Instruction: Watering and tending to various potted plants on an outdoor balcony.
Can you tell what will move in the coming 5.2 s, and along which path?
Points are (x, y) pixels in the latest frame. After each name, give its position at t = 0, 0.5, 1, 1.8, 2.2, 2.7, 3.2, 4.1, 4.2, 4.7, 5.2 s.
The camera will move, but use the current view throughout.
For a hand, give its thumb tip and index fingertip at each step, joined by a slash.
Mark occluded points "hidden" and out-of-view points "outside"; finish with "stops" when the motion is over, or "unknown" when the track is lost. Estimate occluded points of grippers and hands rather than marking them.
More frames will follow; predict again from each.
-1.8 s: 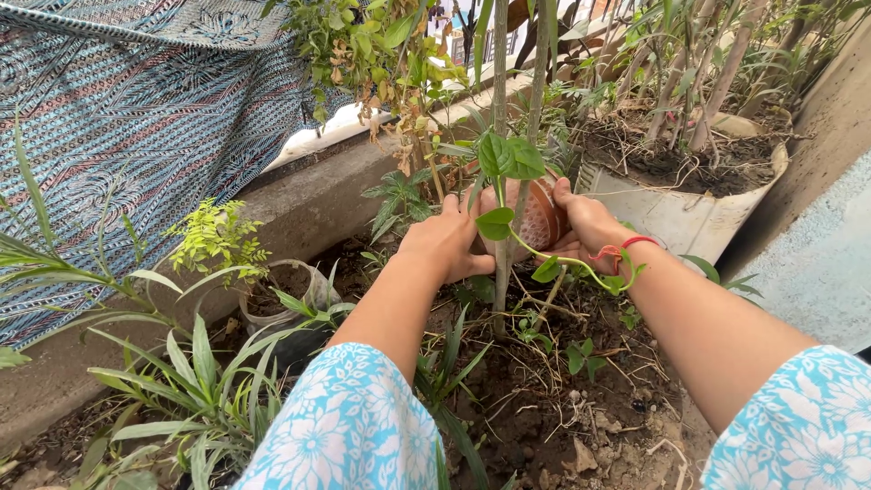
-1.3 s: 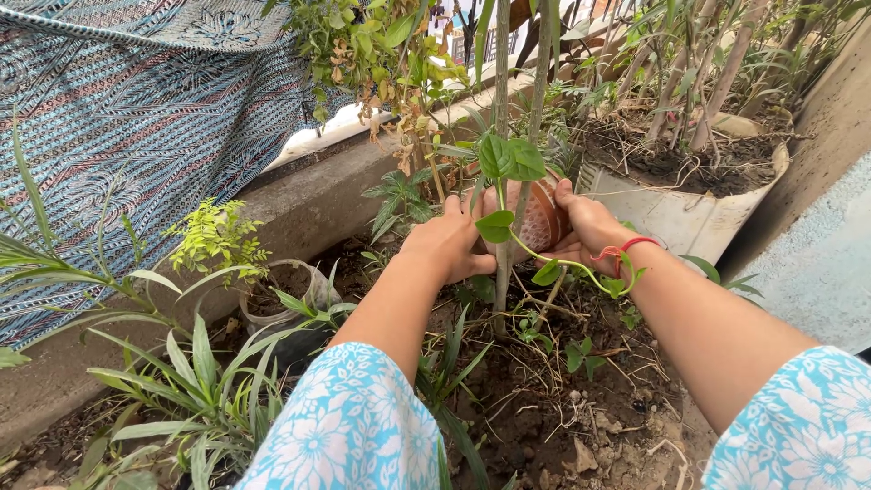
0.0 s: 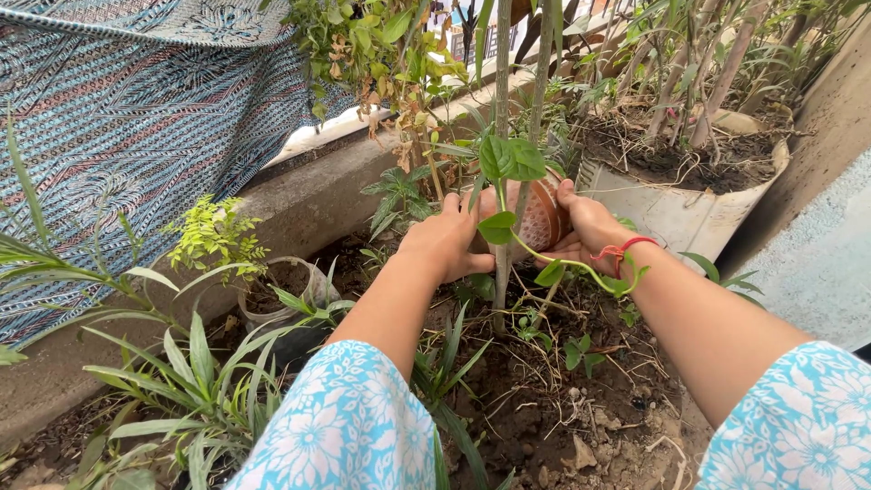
orange-brown plastic mug: (521, 215) (523, 215) (523, 217) (526, 217) (527, 214) (533, 202) (532, 197) (543, 197) stops
left hand: (491, 269)/(476, 193) (491, 270)/(471, 193) (495, 274)/(471, 195) (494, 266)/(472, 193) (496, 261)/(486, 209) (466, 252)/(461, 234) (457, 247)/(443, 201) (455, 251)/(449, 208) stops
right hand: (564, 181)/(547, 216) (564, 178)/(547, 212) (562, 179)/(545, 213) (568, 176)/(556, 208) (544, 178)/(558, 197) (529, 226)/(559, 206) (518, 235)/(523, 188) (524, 236)/(534, 203) (525, 236)/(535, 205) (529, 234)/(535, 207) (518, 230)/(521, 203)

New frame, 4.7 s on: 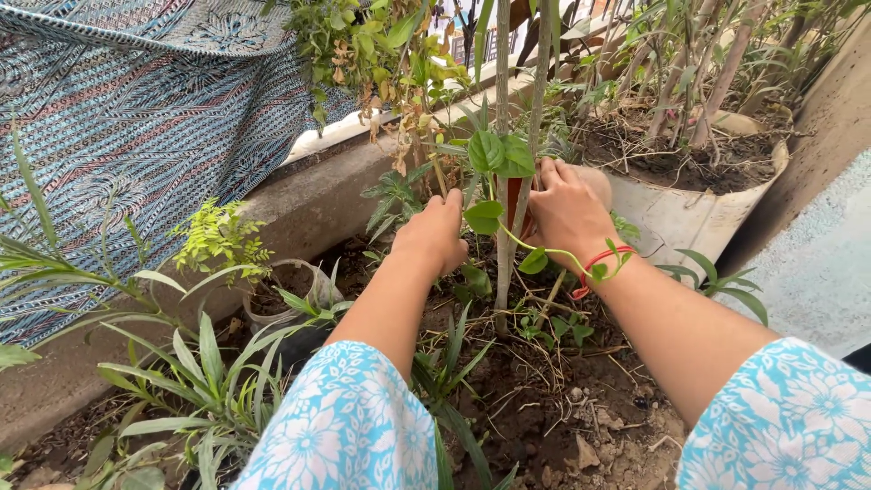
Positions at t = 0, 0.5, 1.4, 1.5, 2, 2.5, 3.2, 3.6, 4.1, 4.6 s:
left hand: (460, 251)/(451, 211) (460, 251)/(453, 208) (459, 249)/(455, 209) (460, 249)/(456, 207) (461, 245)/(458, 210) (462, 245)/(459, 205) (463, 236)/(456, 207) (449, 222)/(458, 204) (452, 231)/(464, 205) (461, 243)/(470, 222)
right hand: (531, 233)/(537, 206) (521, 229)/(523, 203) (536, 242)/(534, 202) (530, 231)/(526, 202) (536, 228)/(541, 194) (540, 215)/(534, 195) (539, 216)/(526, 201) (546, 239)/(536, 204) (537, 239)/(537, 207) (551, 226)/(538, 197)

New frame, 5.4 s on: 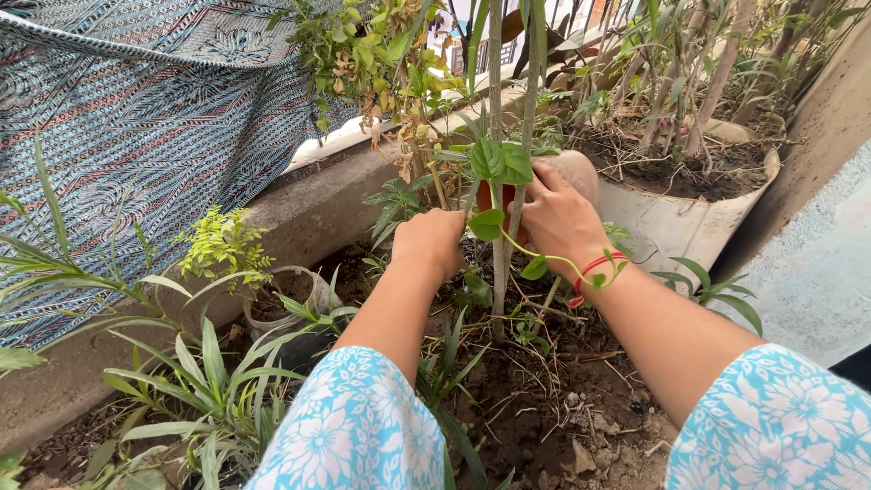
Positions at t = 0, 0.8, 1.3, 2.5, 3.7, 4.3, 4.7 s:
orange-brown plastic mug: (531, 189) (532, 194) (519, 206) (597, 245) (638, 265) (588, 314) (526, 345)
left hand: (449, 254)/(453, 237) (453, 254)/(456, 236) (464, 241)/(469, 228) (528, 305)/(512, 267) (609, 228)/(562, 199) (520, 259)/(515, 257) (475, 266)/(486, 268)
right hand: (535, 218)/(518, 202) (537, 220)/(521, 212) (515, 233)/(525, 204) (606, 240)/(643, 236) (672, 240)/(683, 239) (647, 215)/(643, 225) (590, 222)/(606, 241)

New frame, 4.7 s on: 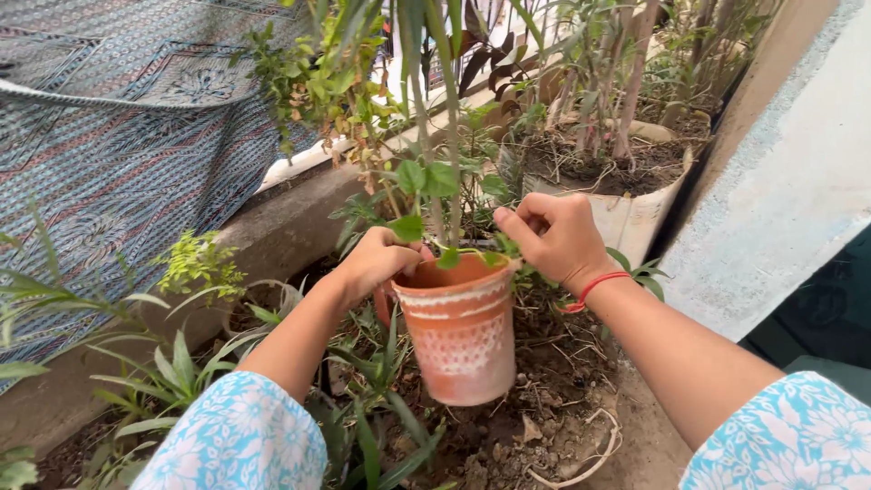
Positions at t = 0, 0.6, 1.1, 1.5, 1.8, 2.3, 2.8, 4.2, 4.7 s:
orange-brown plastic mug: (459, 327) (377, 310) (352, 281) (342, 273) (344, 273) (332, 282) (313, 285) (299, 355) (308, 396)
left hand: (414, 260)/(426, 262) (333, 253)/(342, 262) (295, 247)/(306, 249) (280, 242)/(293, 242) (284, 239)/(296, 238) (273, 261)/(286, 253) (250, 271)/(263, 266) (214, 356)/(238, 353) (231, 413)/(258, 397)
right hand: (499, 213)/(518, 228) (389, 250)/(407, 240) (374, 235)/(390, 244) (358, 219)/(373, 231) (362, 225)/(379, 232) (338, 223)/(359, 231) (331, 226)/(324, 229) (266, 253)/(269, 280) (249, 332)/(253, 343)

